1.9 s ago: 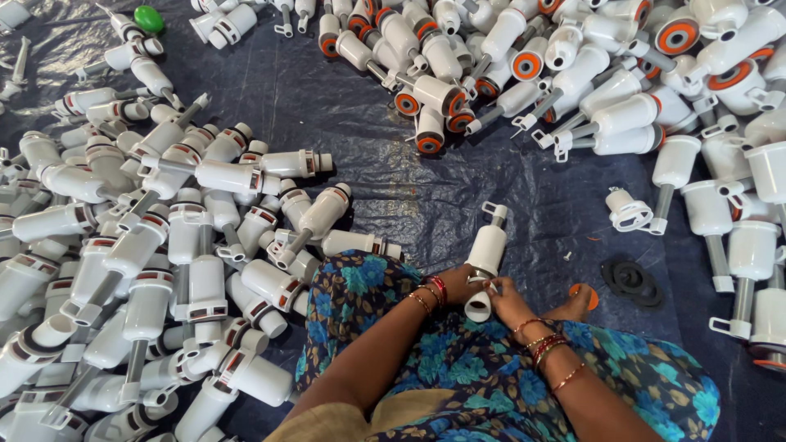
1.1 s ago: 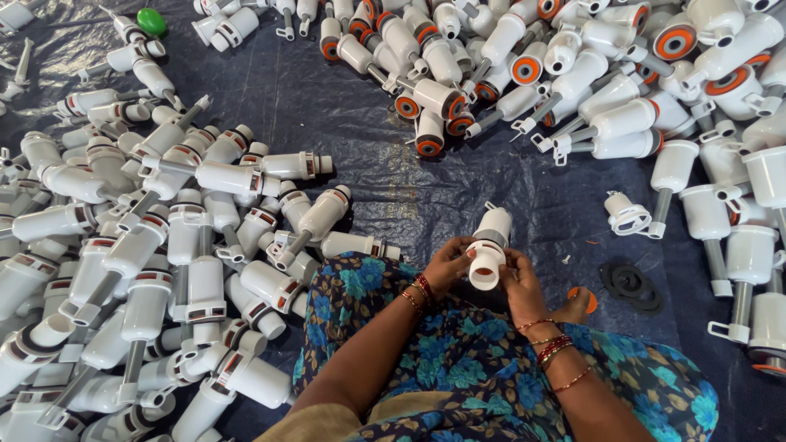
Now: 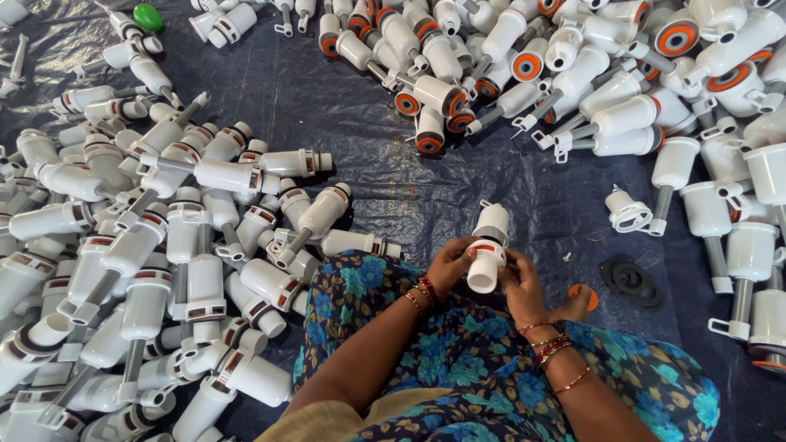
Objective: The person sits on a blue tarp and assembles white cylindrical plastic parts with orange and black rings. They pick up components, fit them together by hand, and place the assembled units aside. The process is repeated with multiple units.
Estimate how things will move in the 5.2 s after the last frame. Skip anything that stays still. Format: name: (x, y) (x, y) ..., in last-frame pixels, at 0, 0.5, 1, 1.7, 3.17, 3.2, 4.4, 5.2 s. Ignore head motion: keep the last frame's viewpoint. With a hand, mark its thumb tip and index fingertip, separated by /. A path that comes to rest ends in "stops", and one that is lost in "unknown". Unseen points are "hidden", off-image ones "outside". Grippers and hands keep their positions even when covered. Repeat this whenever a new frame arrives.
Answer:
white valve body with grey stem: (491, 226) (491, 229) (480, 258) (482, 256) (483, 244) (483, 242) (480, 258) (478, 262)
white slotted threaded collar: (484, 266) (481, 279) (465, 315) (471, 306) (483, 278) (484, 278) (485, 302) (473, 321)
left hand: (476, 250)/(480, 240) (481, 265)/(482, 251) (470, 305)/(470, 287) (469, 294)/(465, 278) (470, 282)/(473, 265) (471, 282)/(473, 264) (478, 291)/(482, 276) (476, 307)/(476, 293)
right hand: (498, 267)/(502, 251) (487, 271)/(496, 257) (473, 305)/(480, 293) (482, 299)/(488, 290) (499, 289)/(499, 273) (499, 287)/(499, 270) (492, 296)/(500, 283) (476, 307)/(489, 300)

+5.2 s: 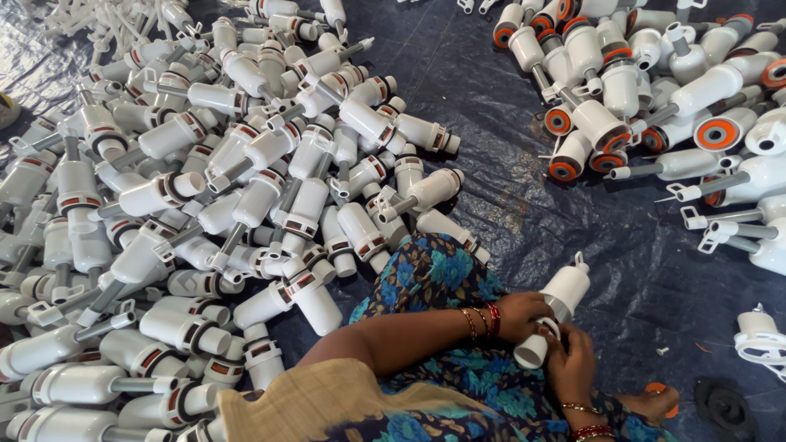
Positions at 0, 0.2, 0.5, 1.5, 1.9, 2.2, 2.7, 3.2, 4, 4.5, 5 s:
white valve body with grey stem: (566, 289) (566, 288) (565, 288) (628, 266) (651, 302) (616, 306) (622, 316) (639, 323) (643, 333) (627, 357) (615, 339)
white slotted threaded collar: (537, 343) (537, 341) (542, 337) (586, 290) (576, 248) (556, 244) (596, 269) (624, 279) (635, 294) (638, 321) (633, 304)
left hand: (547, 332)/(551, 317) (548, 328)/(551, 315) (552, 327)/(552, 310) (579, 317)/(587, 262) (551, 224)/(596, 235) (565, 236)/(574, 239) (620, 274)/(618, 257) (645, 295)/(642, 268) (656, 300)/(646, 270) (653, 356)/(664, 329) (643, 323)/(657, 293)
right hand: (547, 331)/(560, 330) (550, 328)/(560, 327) (552, 326)/(565, 325) (604, 304)/(611, 289) (608, 325)/(675, 291) (594, 325)/(644, 294) (589, 327)/(651, 290) (594, 325)/(664, 292) (589, 341)/(641, 297) (579, 344)/(613, 293) (571, 330)/(623, 289)

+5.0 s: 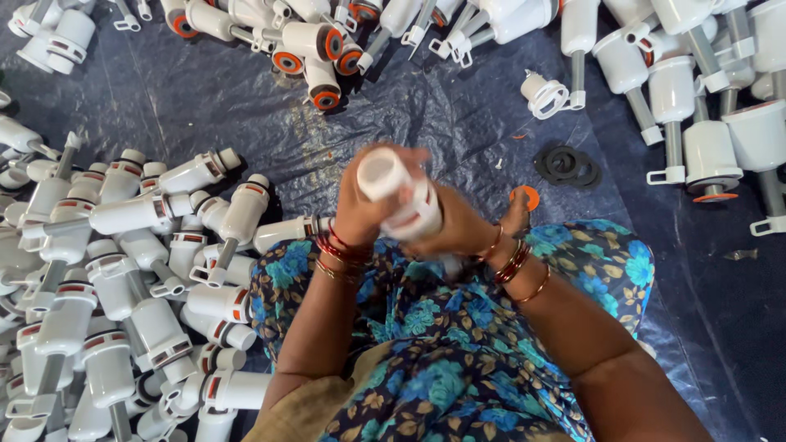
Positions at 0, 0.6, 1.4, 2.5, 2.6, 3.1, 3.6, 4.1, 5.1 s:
white valve body with grey stem: (421, 219) (437, 193) (422, 187) (419, 211) (414, 211) (402, 203) (405, 199) (198, 216) (129, 248)
white slotted threaded collar: (393, 187) (398, 187) (400, 176) (426, 195) (423, 195) (393, 179) (385, 192) (183, 200) (180, 239)
black rubber washer: (561, 163) (561, 163) hidden (421, 185) (421, 184) (397, 188) (390, 197) hidden hidden
white valve body with grey stem: (672, 92) (672, 92) (672, 92) (672, 92) (672, 92) (672, 92) (672, 92) (672, 92) (537, 158)
left hand: (409, 195)/(403, 161) (412, 182)/(394, 162) (422, 182)/(405, 164) (425, 196)/(432, 176) (409, 192)/(420, 169) (396, 195)/(387, 159) (408, 192)/(380, 163) (217, 194)/(165, 204) (449, 216)/(422, 137)
right hand: (401, 237)/(408, 172) (399, 220)/(416, 163) (549, 151)/(561, 148) (445, 172)/(443, 167) (443, 172)/(439, 168) (405, 190)/(400, 159) (405, 211)/(397, 171) (588, 113)/(603, 97) (594, 169)/(584, 152)

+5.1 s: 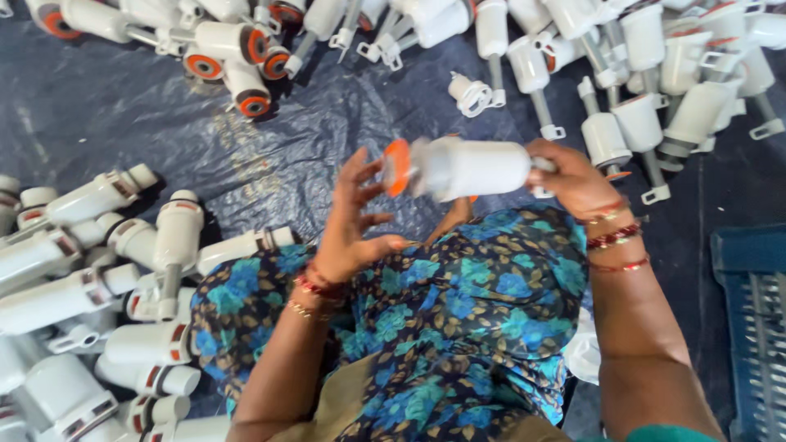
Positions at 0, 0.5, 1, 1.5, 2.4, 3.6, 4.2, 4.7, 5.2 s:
white valve body with grey stem: (476, 169) (340, 196) (350, 172) (341, 174) (341, 169) (345, 171) (350, 170) (347, 164) (360, 204)
white slotted threaded collar: (469, 95) (469, 95) (445, 103) (363, 198) (345, 211) (348, 216) (355, 216) (352, 211) (275, 213)
left hand: (401, 239)/(364, 160) (306, 202)/(285, 202) (340, 212)/(335, 194) (330, 200)/(338, 189) (340, 204)/(348, 189) (344, 209)/(344, 197) (357, 212)/(350, 196) (365, 229)/(343, 187) (249, 222)/(293, 188)
right hand: (528, 177)/(517, 160) (460, 109)/(468, 90) (436, 115)/(449, 101) (389, 192)/(381, 173) (371, 196)/(369, 183) (369, 204)/(371, 188) (374, 206)/(376, 188) (367, 203)/(370, 183) (371, 221)/(361, 180)

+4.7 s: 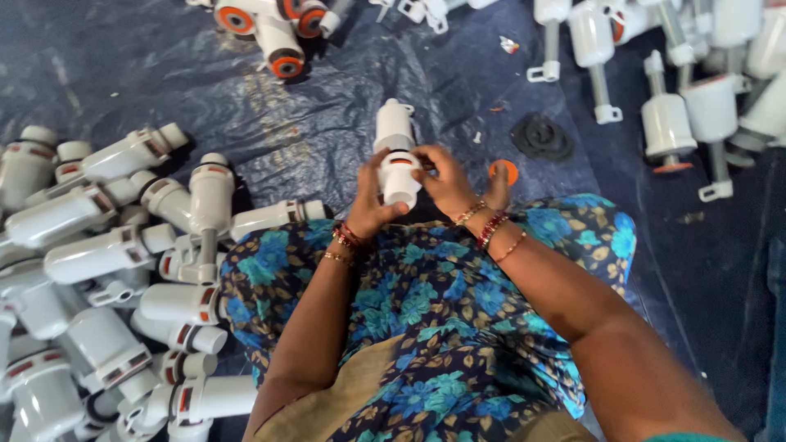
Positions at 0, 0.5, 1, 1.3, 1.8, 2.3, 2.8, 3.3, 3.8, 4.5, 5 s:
white valve body with grey stem: (393, 129) (408, 171) (390, 186) (394, 182) (407, 184) (435, 222) (421, 182) (414, 215) (410, 159) (386, 172) (393, 186)
white slotted threaded collar: (398, 178) (329, 167) (341, 175) (346, 169) (362, 168) (389, 197) (382, 167) (382, 181) (372, 149) (366, 163) (390, 179)
black rubber washer: (539, 135) (539, 135) (539, 135) (539, 135) (539, 135) (539, 135) (539, 135) (539, 135) (539, 135) (539, 135) (473, 153)
left hand: (403, 199)/(384, 153) (291, 180)/(336, 149) (345, 162)/(348, 148) (356, 157)/(356, 143) (378, 160)/(374, 139) (413, 204)/(404, 169) (406, 167)/(386, 132) (413, 197)/(408, 161) (396, 147)/(369, 125) (403, 161)/(375, 143) (415, 185)/(394, 159)
right hand: (408, 172)/(412, 152) (412, 191)/(407, 147) (394, 209)/(382, 155) (395, 209)/(387, 150) (398, 217)/(401, 152) (428, 249)/(391, 193) (403, 217)/(406, 141) (395, 218)/(396, 148) (382, 209)/(397, 146) (424, 156)/(435, 108) (527, 113)/(531, 116)

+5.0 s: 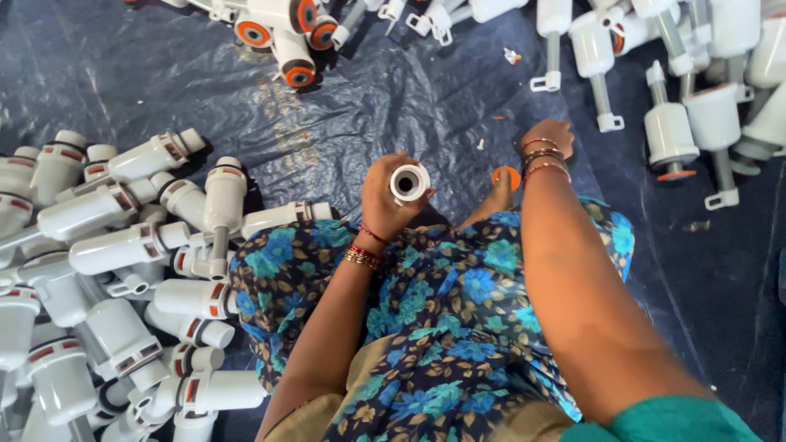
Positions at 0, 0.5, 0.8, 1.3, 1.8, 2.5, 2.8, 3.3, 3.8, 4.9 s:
white valve body with grey stem: (411, 190) (409, 190) (405, 193) (407, 186) (414, 174) (420, 179) (409, 179) (406, 180) (61, 215) hidden
white slotted threaded collar: (409, 183) (406, 178) (402, 181) (407, 164) (412, 152) (420, 161) (409, 164) (407, 165) (155, 196) hidden
black rubber washer: (487, 164) (411, 179) (402, 178) (406, 172) (414, 159) (417, 169) (407, 172) (404, 175) (87, 213) hidden
white valve body with orange seal: (669, 134) (669, 134) (669, 134) (669, 134) (669, 134) (669, 134) (669, 134) (669, 134) (669, 134) (681, 107)
left hand: (433, 190)/(413, 163) (399, 188)/(398, 155) (394, 185)/(388, 148) (383, 163)/(397, 142) (406, 167)/(397, 136) (416, 174)/(399, 138) (430, 175)/(399, 136) (423, 179)/(405, 149) (213, 147)/(118, 187) (377, 170)/(361, 149)
right hand: (546, 124)/(550, 126) (427, 170)/(421, 157) (409, 190)/(402, 155) (413, 182)/(407, 138) (423, 172)/(418, 128) (429, 171)/(417, 138) (434, 175)/(414, 139) (426, 183)/(412, 141) (556, 77)/(593, 32) (687, 158)/(728, 150)

